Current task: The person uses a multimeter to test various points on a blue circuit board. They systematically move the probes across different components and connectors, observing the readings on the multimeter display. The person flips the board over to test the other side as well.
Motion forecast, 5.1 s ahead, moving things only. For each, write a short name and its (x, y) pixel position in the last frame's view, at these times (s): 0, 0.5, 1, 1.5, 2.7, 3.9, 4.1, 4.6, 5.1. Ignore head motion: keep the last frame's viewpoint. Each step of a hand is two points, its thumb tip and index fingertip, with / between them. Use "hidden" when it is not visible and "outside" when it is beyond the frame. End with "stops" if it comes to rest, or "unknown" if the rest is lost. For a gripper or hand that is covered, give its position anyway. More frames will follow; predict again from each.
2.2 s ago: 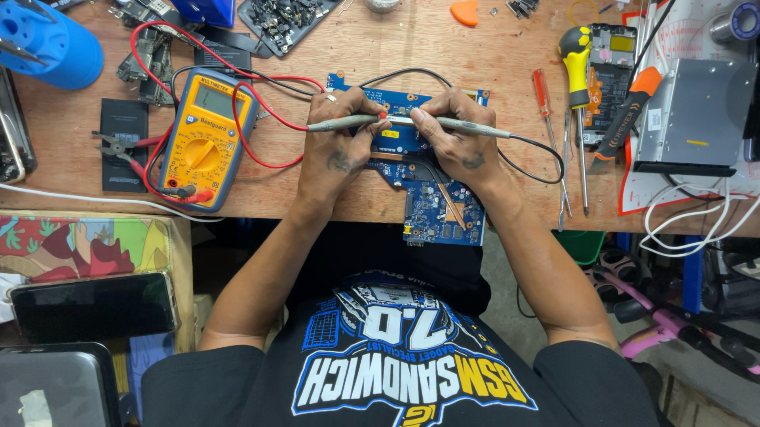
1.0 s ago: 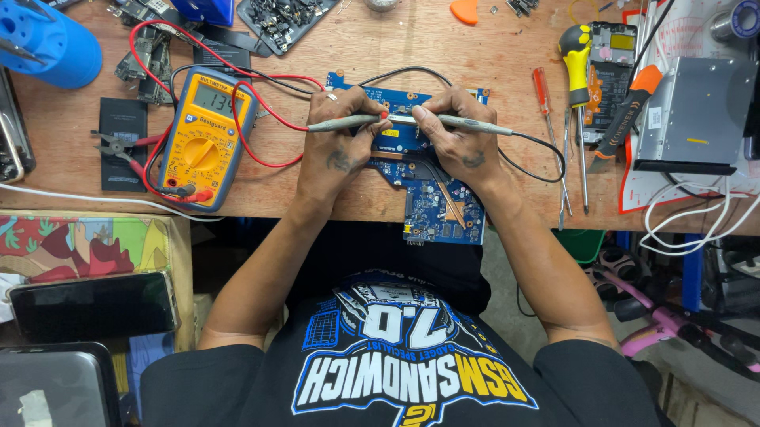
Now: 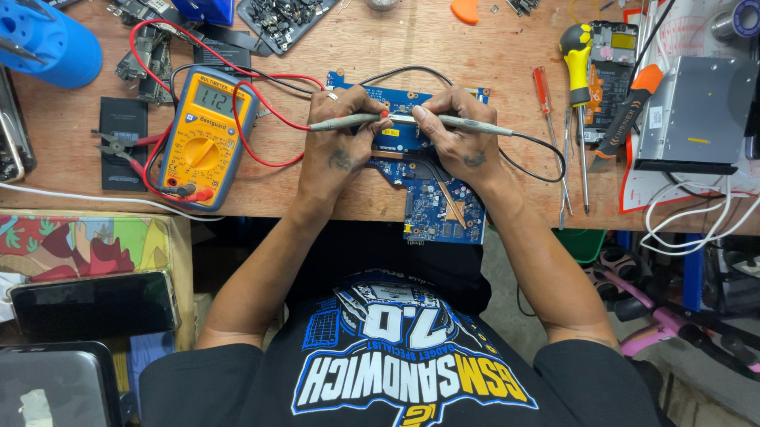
grey multimeter probe with red tip and red lead: (347, 121) (349, 122) (350, 120) (332, 95) (276, 150) (274, 113) (267, 107) (249, 121) (243, 122)
grey multimeter probe with black lead: (468, 123) (471, 123) (471, 123) (490, 114) (511, 177) (486, 125) (491, 128) (445, 143) (464, 127)
blue circuit board: (422, 147) (422, 147) (422, 147) (422, 147) (413, 149) (418, 151) (421, 153) (432, 156) (434, 163)
left hand: (390, 119)/(380, 115) (393, 120)/(381, 114) (396, 120)/(382, 115) (389, 103)/(373, 99) (326, 151)/(316, 150) (329, 119)/(326, 119) (319, 122)/(319, 120) (311, 128)/(310, 126) (304, 129)/(318, 130)
right hand: (417, 110)/(425, 114) (419, 109)/(428, 113) (418, 109)/(428, 114) (442, 94)/(443, 82) (492, 151)/(492, 137) (451, 130)/(462, 93) (451, 126)/(465, 93) (397, 137)/(412, 107) (407, 135)/(419, 101)

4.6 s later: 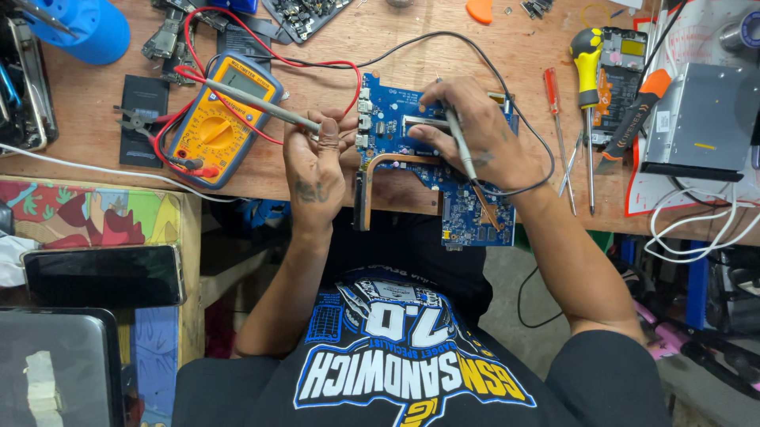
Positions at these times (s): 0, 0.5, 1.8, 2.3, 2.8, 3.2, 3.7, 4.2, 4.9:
grey multimeter probe with red tip and red lead: (271, 109) (265, 110) (295, 91) (311, 89) (314, 87) (237, 91) (306, 107) (368, 88) (367, 82)
grey multimeter probe with black lead: (460, 140) (479, 124) (592, 98) (545, 107) (534, 104) (523, 110) (575, 91) (546, 78) (510, 84)
blue circuit board: (446, 152) (449, 158) (424, 119) (404, 130) (408, 122) stops
left hand: (330, 119)/(328, 118) (323, 119)/(337, 121) (330, 117)/(339, 130) (331, 115)/(332, 130) (332, 114)/(338, 124) (266, 115)/(290, 142) (350, 102)/(349, 93) (408, 84)/(399, 78) (409, 83)/(401, 81)
right hand: (413, 132)/(429, 103) (423, 130)/(436, 98) (541, 56)/(545, 40) (491, 94)/(509, 73) (492, 86)/(506, 71) (493, 87)/(508, 73) (559, 46)/(524, 40) (495, 76)/(503, 69) (454, 78)/(469, 83)

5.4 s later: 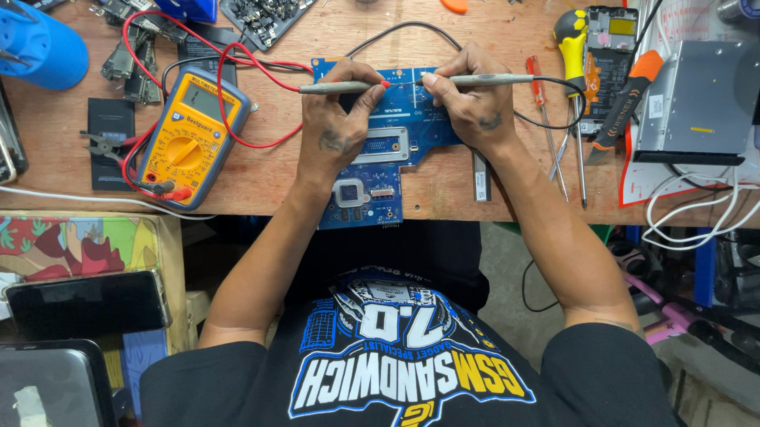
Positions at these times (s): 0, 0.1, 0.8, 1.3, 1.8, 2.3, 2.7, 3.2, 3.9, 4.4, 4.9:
grey multimeter probe with black lead: (484, 79) (484, 79) (483, 79) (483, 80) (484, 81) (489, 80) (482, 93) stops
right hand: (428, 75)/(443, 81) (428, 75)/(443, 81) (427, 75)/(441, 81) (428, 76)/(442, 82) (428, 76)/(441, 82) (434, 74)/(447, 79) (423, 92)/(439, 96) stops

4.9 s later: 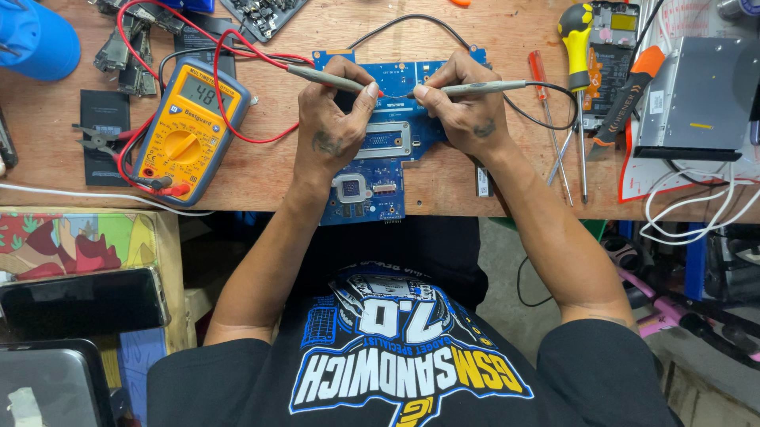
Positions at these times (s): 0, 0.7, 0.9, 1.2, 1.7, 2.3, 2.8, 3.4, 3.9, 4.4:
grey multimeter probe with red tip and red lead: (334, 81) (334, 81) (333, 80) (333, 81) (335, 79) (339, 87) (364, 99) (360, 115) stops
grey multimeter probe with black lead: (477, 88) (479, 87) (478, 87) (477, 87) (477, 86) (531, 69) (513, 75) (498, 81) (490, 84) (492, 83)
left hand: (375, 84)/(370, 89) (374, 84)/(369, 89) (374, 85)/(369, 89) (375, 85)/(370, 89) (375, 84)/(370, 89) (385, 86)/(379, 82) (402, 97)/(402, 84) (397, 106)/(397, 98) stops
right hand: (418, 87)/(435, 92) (419, 86)/(436, 90) (419, 86)/(436, 90) (418, 86)/(435, 90) (417, 86)/(434, 90) (466, 67)/(480, 67) (447, 75)/(454, 73) (434, 82)/(448, 83) stops

